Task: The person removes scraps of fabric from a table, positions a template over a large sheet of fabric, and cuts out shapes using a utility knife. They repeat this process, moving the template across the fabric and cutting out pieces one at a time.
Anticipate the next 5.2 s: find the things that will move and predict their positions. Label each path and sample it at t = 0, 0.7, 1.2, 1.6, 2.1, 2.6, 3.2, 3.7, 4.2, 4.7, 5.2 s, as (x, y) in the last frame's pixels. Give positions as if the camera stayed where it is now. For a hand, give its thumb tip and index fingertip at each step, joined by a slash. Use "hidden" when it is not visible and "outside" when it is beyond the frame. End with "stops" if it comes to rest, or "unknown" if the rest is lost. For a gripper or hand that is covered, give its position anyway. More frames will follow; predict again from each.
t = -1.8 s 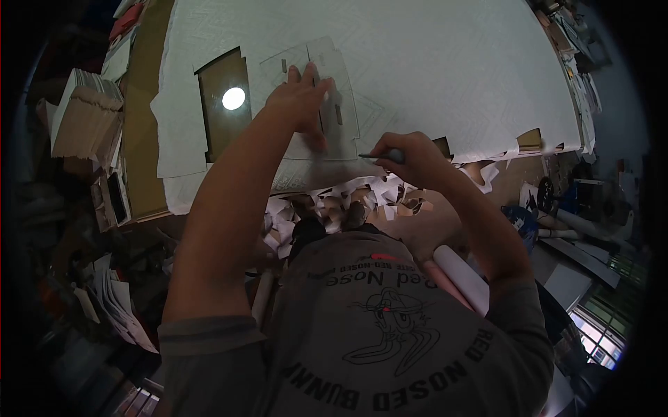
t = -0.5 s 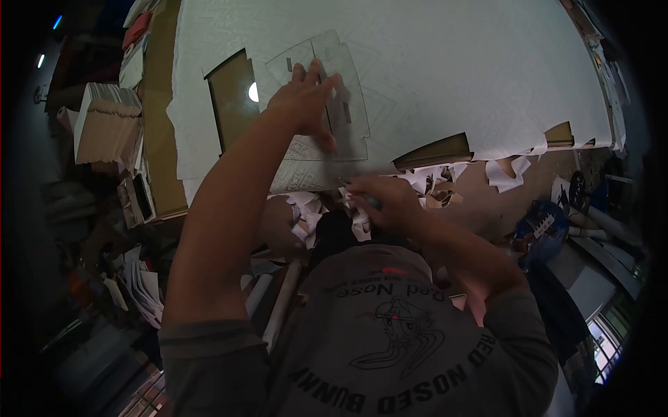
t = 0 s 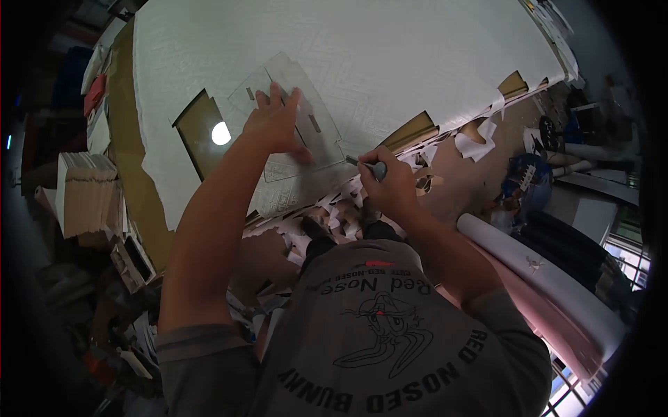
grey utility knife: (367, 166) (358, 167) (357, 172) (354, 162) (365, 135) (364, 125) (363, 130) (361, 143) (355, 140) (334, 101) (308, 62)
right hand: (358, 167)/(362, 159) (350, 164)/(359, 158) (348, 167)/(355, 164) (347, 161)/(352, 154) (359, 138)/(360, 131) (362, 134)/(356, 127) (359, 142)/(355, 134) (353, 143)/(359, 138) (346, 141)/(355, 138) (323, 99)/(331, 94) (301, 66)/(308, 61)

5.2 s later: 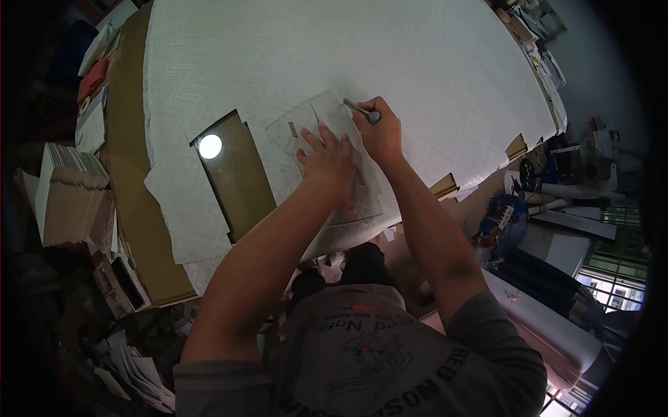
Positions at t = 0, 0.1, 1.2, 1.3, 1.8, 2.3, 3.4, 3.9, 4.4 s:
grey utility knife: (362, 111) (362, 111) (363, 91) (365, 93) (363, 106) (349, 91) (269, 110) (329, 77) (417, 195)
right hand: (355, 113)/(362, 109) (355, 114)/(361, 109) (363, 99)/(360, 93) (363, 102)/(361, 96) (353, 104)/(359, 100) (341, 93)/(348, 91) (276, 116)/(271, 112) (322, 83)/(317, 73) (416, 195)/(416, 186)

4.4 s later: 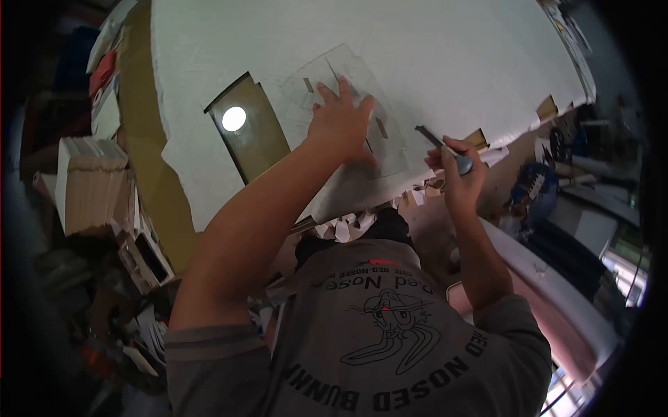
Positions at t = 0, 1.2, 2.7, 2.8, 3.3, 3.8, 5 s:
grey utility knife: (445, 149) (351, 215) (325, 172) (327, 165) (328, 144) (281, 103) (455, 202)
left hand: (369, 166)/(367, 95) (332, 167)/(368, 102) (328, 143)/(368, 101) (334, 130)/(357, 84) (324, 110)/(322, 82) (320, 103)/(318, 76) (364, 164)/(344, 124)
right hand: (443, 149)/(443, 139) (342, 217)/(348, 207) (321, 170)/(328, 167) (322, 163)/(329, 159) (322, 140)/(329, 134) (278, 105)/(281, 96) (438, 215)/(447, 203)

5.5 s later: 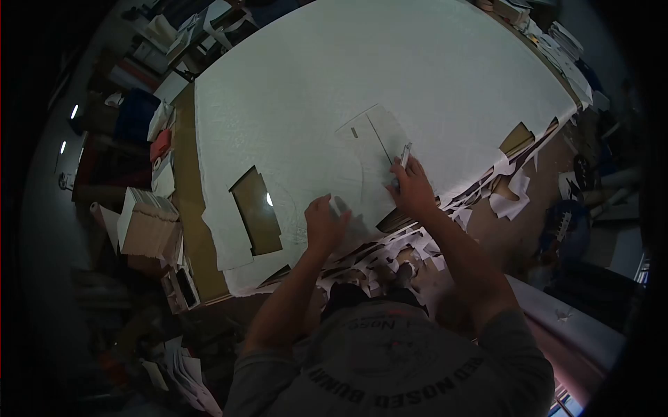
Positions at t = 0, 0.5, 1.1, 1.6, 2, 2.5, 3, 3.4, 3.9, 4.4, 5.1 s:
grey utility knife: (403, 164) (414, 152) (412, 151) (414, 151) (413, 151) (421, 146) (436, 144) (436, 145) (417, 142) stops
clear plastic template: (379, 154) (379, 145) (376, 146) (381, 145) (379, 145) (375, 143) (377, 144) (377, 144) (369, 142) stops
white cut-out fabric piece: (322, 203) (322, 203) (321, 192) (231, 230) (231, 231) (227, 223) stops
left hand: (350, 214)/(328, 193) (312, 199)/(294, 197) (307, 186)/(296, 184) (221, 227)/(208, 224) (221, 234)/(202, 228) (349, 173)/(334, 155) (347, 169)/(335, 156) (351, 169)/(336, 156) (362, 158)/(354, 136) (360, 155)/(350, 135) (360, 154)/(348, 133)
right hand: (392, 187)/(393, 169) (397, 166)/(402, 147) (399, 166)/(402, 145) (404, 164)/(405, 146) (403, 165)/(403, 146) (414, 170)/(413, 153) (431, 169)/(429, 153) (430, 171)/(428, 154) (411, 177)/(410, 152) stops

